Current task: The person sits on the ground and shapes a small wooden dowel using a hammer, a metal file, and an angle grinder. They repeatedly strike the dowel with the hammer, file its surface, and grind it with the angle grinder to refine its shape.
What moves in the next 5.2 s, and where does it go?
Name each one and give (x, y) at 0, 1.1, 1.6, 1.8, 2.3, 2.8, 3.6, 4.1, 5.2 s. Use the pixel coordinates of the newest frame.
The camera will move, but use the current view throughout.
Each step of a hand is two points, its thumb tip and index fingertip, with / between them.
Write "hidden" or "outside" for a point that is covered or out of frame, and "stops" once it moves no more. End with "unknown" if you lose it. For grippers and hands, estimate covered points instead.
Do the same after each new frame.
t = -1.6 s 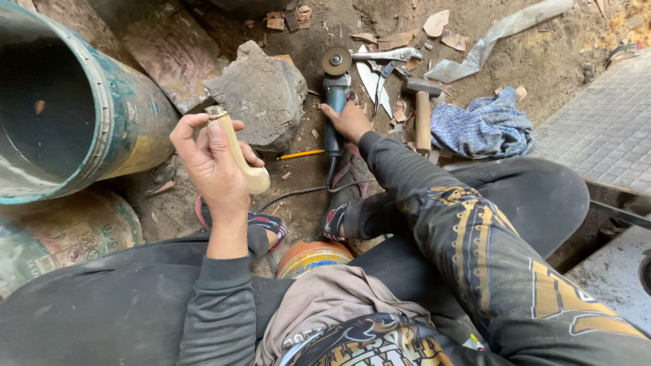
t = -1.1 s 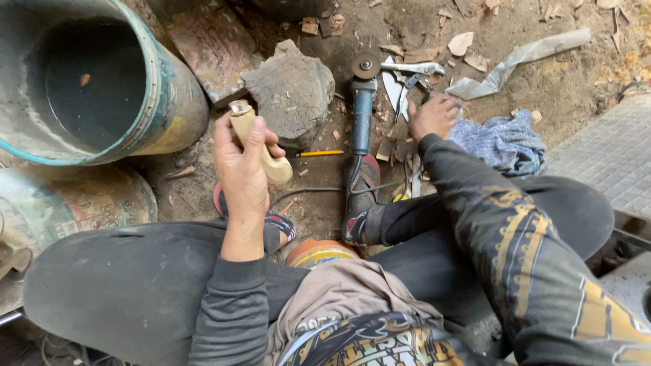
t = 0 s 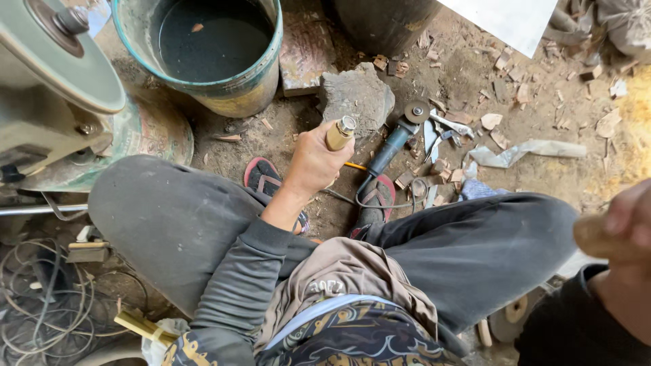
pale wooden dowel handle with metal ferrule: (339, 136) (353, 170) (372, 172) (369, 155) (362, 165) (348, 186) (284, 172) (387, 76) (371, 107)
hammer with wooden handle: (610, 236) (469, 210) (501, 195) (636, 180) (487, 171) (466, 174) (463, 173) (616, 78) (345, 47)
left hand: (355, 142)/(353, 141) (361, 173)/(348, 173) (395, 147)/(380, 149) (379, 158)/(363, 151) (379, 170)/(361, 161) (367, 155)/(364, 159) (310, 160)/(294, 149) (405, 86)/(389, 80) (383, 106)/(377, 98)
right hand: (476, 203)/(476, 202) (438, 220)/(431, 220) (449, 189)/(437, 190) (555, 199)/(526, 200) (441, 189)/(434, 199) (427, 182)/(416, 191) (417, 185)/(412, 198) (483, 125)/(480, 114) (396, 112)/(403, 119)

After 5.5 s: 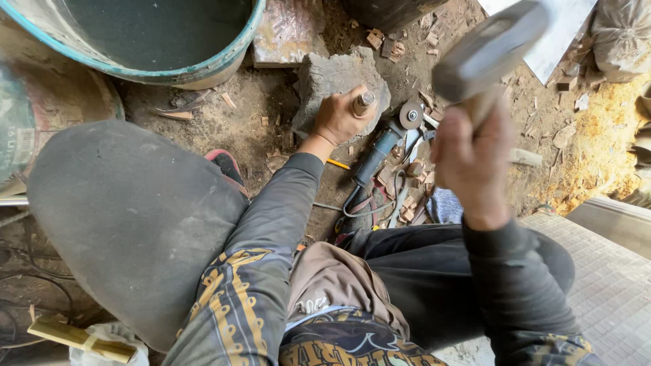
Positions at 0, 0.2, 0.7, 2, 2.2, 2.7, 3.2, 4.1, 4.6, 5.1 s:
pale wooden dowel handle with metal ferrule: (361, 104) (357, 113) hidden (444, 187) (426, 196) (402, 193) (403, 176) (318, 123) (314, 123) (321, 127)
hammer with wooden handle: (480, 91) (405, 122) (439, 130) (493, 219) (492, 211) (492, 211) hidden hidden hidden hidden
blue angle grinder: (384, 145) (384, 145) (384, 145) (384, 145) (384, 145) (399, 139) (440, 118) (456, 184) (404, 165) (375, 161)
left hand: (373, 103)/(370, 98) (373, 102)/(366, 103) (373, 99)/(367, 88) (460, 184)/(460, 171) (436, 175)/(455, 167) (422, 154)/(413, 168) (421, 141)/(427, 136) (331, 124)/(318, 116) (321, 123)/(313, 128) (328, 122)/(316, 131)
right hand: (447, 103)/(441, 102) (388, 129)/(400, 136) (387, 122)/(405, 123) (405, 154)/(412, 159) (383, 147)/(383, 166) (369, 142)/(376, 149) (416, 109)/(407, 115) (499, 161)/(421, 148) (435, 134)/(396, 142) (387, 139)/(380, 140)

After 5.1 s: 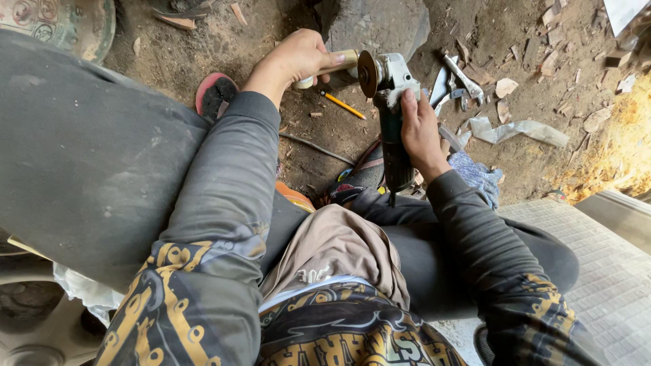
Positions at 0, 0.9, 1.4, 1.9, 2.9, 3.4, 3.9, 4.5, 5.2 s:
pale wooden dowel handle with metal ferrule: (334, 62) (337, 59) (338, 61) (343, 65) (342, 57) (347, 61) (350, 66) (365, 50) (413, 91)
blue angle grinder: (394, 114) (387, 112) (387, 112) (388, 111) (389, 112) (391, 111) (395, 105) (437, 95) (407, 96)
left hand: (343, 57)/(326, 67) (346, 61)/(325, 58) (342, 67)/(326, 56) (333, 75)/(329, 58) (344, 69)/(337, 57) (333, 66)/(342, 61) (331, 69)/(339, 66) (364, 49)/(364, 49) (409, 63)/(424, 71)
right hand: (410, 92)/(399, 94) (411, 88)/(400, 87) (409, 87)/(400, 87) (411, 84)/(400, 84) (411, 86)/(401, 87) (410, 84)/(400, 87) (412, 73)/(401, 77) (452, 87)/(409, 81) (378, 85)/(381, 113)

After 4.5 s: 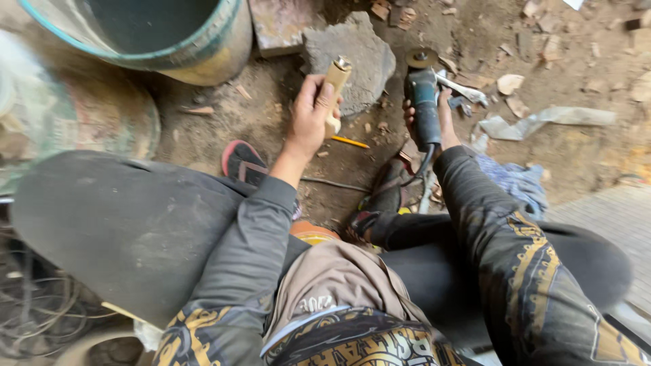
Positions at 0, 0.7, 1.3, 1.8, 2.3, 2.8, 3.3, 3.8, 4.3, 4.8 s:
pale wooden dowel handle with metal ferrule: (334, 87) (358, 112) (359, 105) (377, 77) (373, 73) (378, 74) (377, 77) (381, 73) (386, 70) (391, 66)
hammer with wooden handle: hidden (504, 157) (486, 158) (578, 166) (468, 72) (359, 20) (359, 60) (375, 57) (381, 66) (513, 94)
blue angle grinder: (424, 102) (399, 110) (400, 122) stops
left hand: (331, 87)/(335, 86) (341, 92)/(364, 93) (383, 103)/(370, 95) (399, 83)/(392, 68) (386, 63)/(377, 66) (391, 63)/(379, 67) (387, 56)/(377, 66) (389, 65)/(380, 61) (394, 68)/(380, 71) (410, 70)/(392, 63)
right hand: (453, 87)/(408, 95) (377, 107)/(391, 130) (459, 153)/(458, 164) (484, 139)/(475, 137) (495, 100)/(476, 98) (430, 74)/(425, 90) (405, 91)/(412, 106) (403, 92)/(414, 108) (396, 89)/(415, 100) (488, 64)/(459, 97)

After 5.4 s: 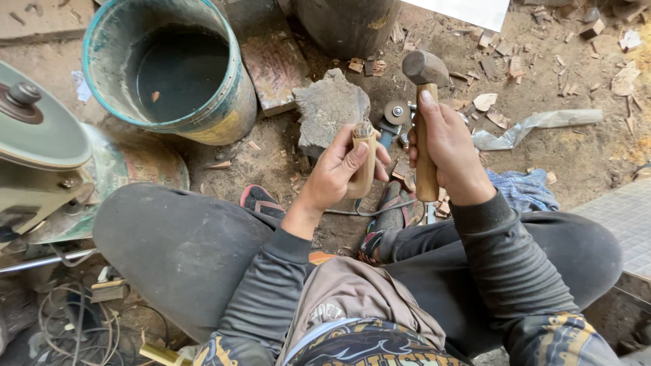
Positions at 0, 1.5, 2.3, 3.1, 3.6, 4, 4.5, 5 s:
pale wooden dowel handle with metal ferrule: (361, 161) (295, 175) (310, 165) (217, 158) (321, 125) (285, 106) (324, 136) (310, 135)
hammer with wooden handle: (426, 107) (426, 151) (412, 169) (422, 154) stops
long metal blade with curved brown handle: hidden hidden hidden (502, 207) (511, 279) (527, 325) (538, 284) (338, 121)
left hand: (363, 147)/(377, 134) (302, 183)/(282, 171) (315, 129)/(317, 141) (205, 120)/(229, 126) (337, 115)/(332, 99) (316, 84)/(307, 87) (330, 143)/(329, 123) (312, 138)/(311, 132)
right hand: (426, 93)/(417, 121) (448, 157)/(405, 174) (411, 156)/(409, 162) (502, 154)/(503, 158) (497, 268)/(501, 268) (528, 349)/(530, 364) (503, 224)/(504, 244) (349, 145)/(356, 155)

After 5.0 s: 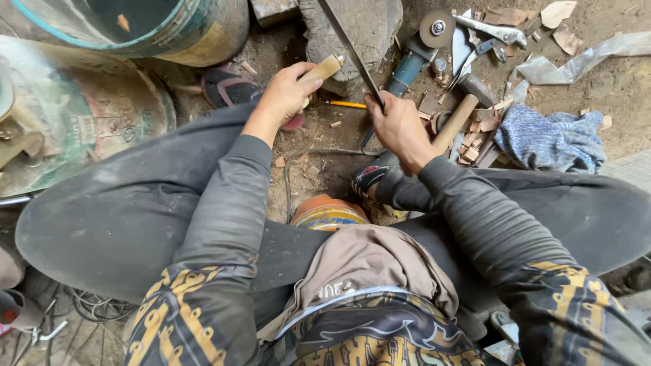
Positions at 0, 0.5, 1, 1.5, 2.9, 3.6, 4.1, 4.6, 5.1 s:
pale wooden dowel handle with metal ferrule: (318, 74) (323, 80) (327, 81) (321, 86) (331, 84) stops
long metal blade with curved brown handle: (358, 63) (348, 66) (352, 67) (339, 64) (356, 72) (367, 75) (361, 76) (356, 80) (388, 68)
left hand: (321, 79)/(320, 69) (326, 80)/(326, 81) (330, 80)/(330, 82) (330, 79)/(331, 86) (330, 94)/(319, 84) (324, 98)/(311, 86) (325, 99)/(313, 89) (318, 100)/(313, 91) (333, 94)/(315, 82)
right hand: (370, 99)/(377, 109) (359, 98)/(368, 109) (360, 100)/(365, 114) (376, 99)/(380, 101) (352, 99)/(364, 118) (365, 91)/(376, 123) (357, 96)/(370, 127) (350, 101)/(368, 131) (380, 81)/(378, 95)

